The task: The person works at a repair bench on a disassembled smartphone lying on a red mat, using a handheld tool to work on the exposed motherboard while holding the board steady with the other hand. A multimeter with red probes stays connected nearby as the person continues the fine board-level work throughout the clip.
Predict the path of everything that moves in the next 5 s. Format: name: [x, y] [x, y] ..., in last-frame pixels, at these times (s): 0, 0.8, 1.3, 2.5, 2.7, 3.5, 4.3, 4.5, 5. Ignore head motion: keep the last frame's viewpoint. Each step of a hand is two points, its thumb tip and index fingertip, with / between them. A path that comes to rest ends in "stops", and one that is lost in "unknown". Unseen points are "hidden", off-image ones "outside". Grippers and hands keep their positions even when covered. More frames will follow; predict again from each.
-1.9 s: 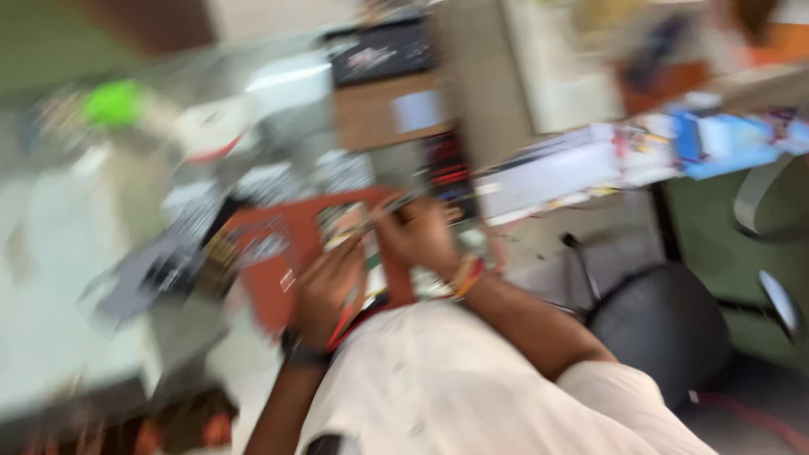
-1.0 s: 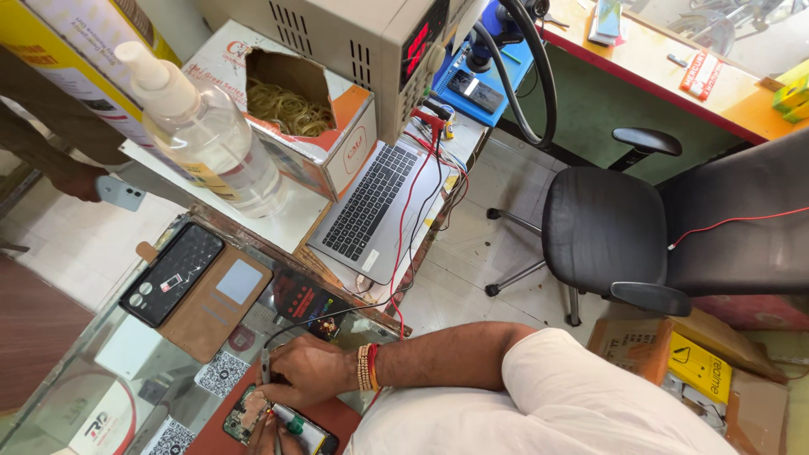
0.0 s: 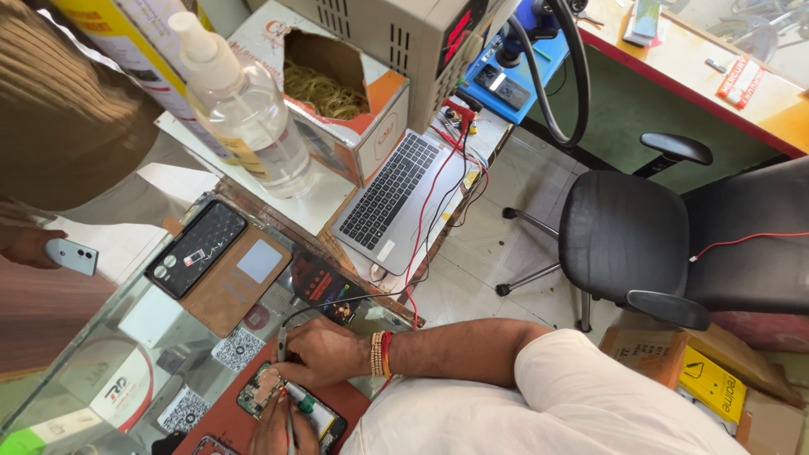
grey test probe with red lead: [289, 428] [283, 441] [282, 446] [274, 429] [274, 430] [276, 432] [275, 451] [268, 432] [267, 430]
grey test probe with black lead: [282, 345] [273, 358] [274, 360] [271, 329] [270, 330] [270, 335] [267, 356] stops
left hand: [290, 402]/[282, 391] [285, 416]/[274, 405] [284, 418]/[273, 408] [269, 402]/[255, 390] [267, 404]/[253, 392] [270, 405]/[256, 394] [276, 421]/[264, 405] [269, 402]/[262, 393] [267, 402]/[258, 396]
right hand: [277, 373]/[287, 364] [267, 387]/[274, 377] [267, 388]/[277, 380] [255, 356]/[266, 353] [253, 356]/[265, 355] [253, 361]/[267, 360] [260, 382]/[270, 372] [256, 387]/[277, 374] [256, 386]/[265, 375]

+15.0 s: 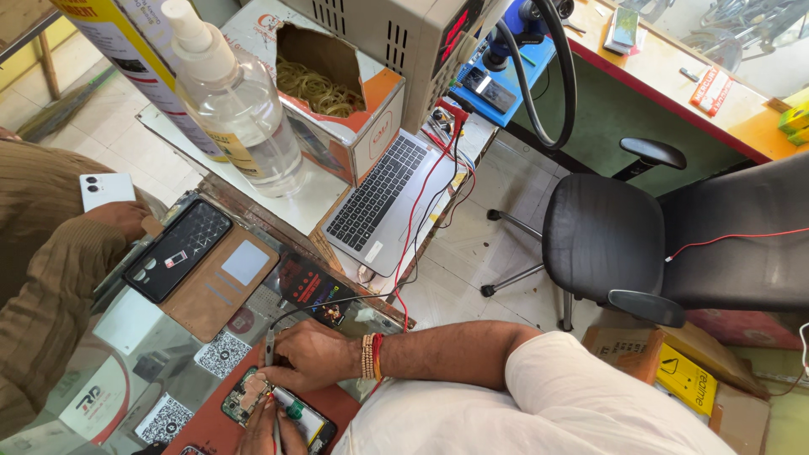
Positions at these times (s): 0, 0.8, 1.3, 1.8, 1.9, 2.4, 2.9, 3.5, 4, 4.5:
grey test probe with red lead: [277, 435] [274, 419] hidden hidden hidden [272, 419] [294, 433] stops
grey test probe with black lead: [269, 349] [267, 350] [263, 349] [266, 349] [267, 349] [268, 350] [289, 340] [290, 322] stops
right hand: [264, 378]/[276, 370] [265, 379]/[270, 370] [264, 379]/[276, 369] [265, 380]/[273, 369] [266, 379]/[272, 368] [266, 380]/[272, 368] [280, 365]/[297, 354] [274, 350]/[285, 350] [273, 353]/[287, 353] [274, 353]/[293, 354]

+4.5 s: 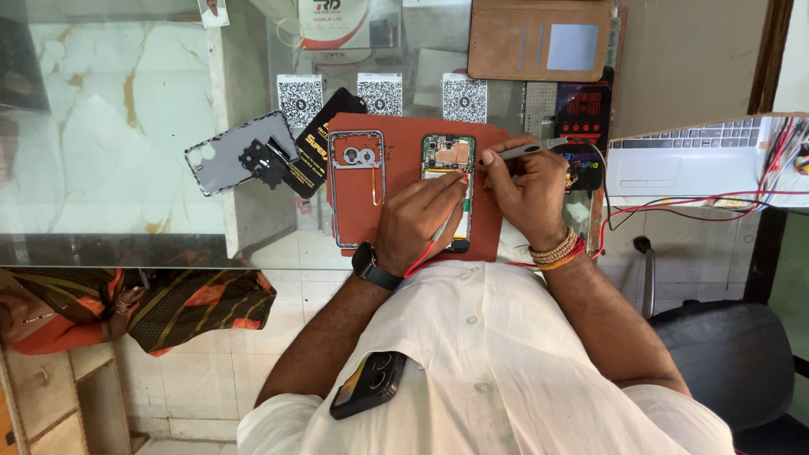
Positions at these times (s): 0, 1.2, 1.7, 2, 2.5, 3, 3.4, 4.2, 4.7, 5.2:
grey test probe with red lead: [444, 224] [443, 223] [443, 224] [444, 223] [444, 225] [444, 221] [448, 220] [443, 240] [424, 258] [416, 271]
grey test probe with black lead: [525, 149] [526, 147] [525, 149] [526, 149] [525, 151] [524, 149] [524, 149] [514, 167] [495, 193] [486, 228]
left hand: [457, 198]/[463, 181] [457, 197]/[463, 180] [458, 197]/[462, 181] [459, 197]/[463, 179] [460, 199]/[462, 185] [460, 200]/[464, 182] [464, 202]/[470, 184] [459, 223]/[464, 208] [441, 241]/[448, 228] [433, 257]/[439, 245]
right hand: [487, 153]/[492, 170] [488, 151]/[491, 163] [488, 153]/[490, 169] [487, 152]/[491, 164] [486, 154]/[490, 171] [488, 153]/[491, 164] [489, 153]/[494, 173] [484, 171]/[488, 178] [463, 195]/[483, 209] [452, 224]/[472, 235]

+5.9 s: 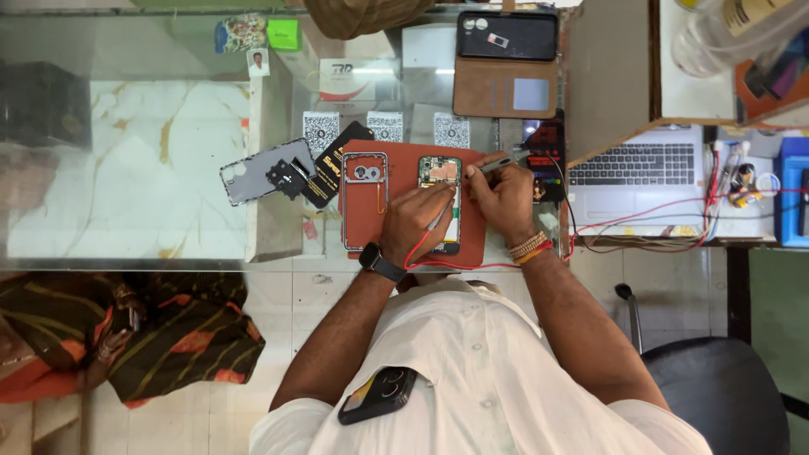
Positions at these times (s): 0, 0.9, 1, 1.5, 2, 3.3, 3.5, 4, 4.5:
grey test probe with red lead: [439, 216] [439, 201] [436, 203] [412, 213] [417, 205] [429, 207] stops
left hand: [449, 205]/[453, 190] [449, 186]/[452, 170] [445, 188]/[449, 172] [426, 198]/[434, 180] [428, 192]/[435, 180] [438, 193]/[442, 177] stops
right hand: [467, 165]/[472, 168] [471, 152]/[475, 159] [467, 153]/[471, 161] [445, 166]/[460, 182] [444, 169]/[457, 182] [461, 158]/[465, 169] stops

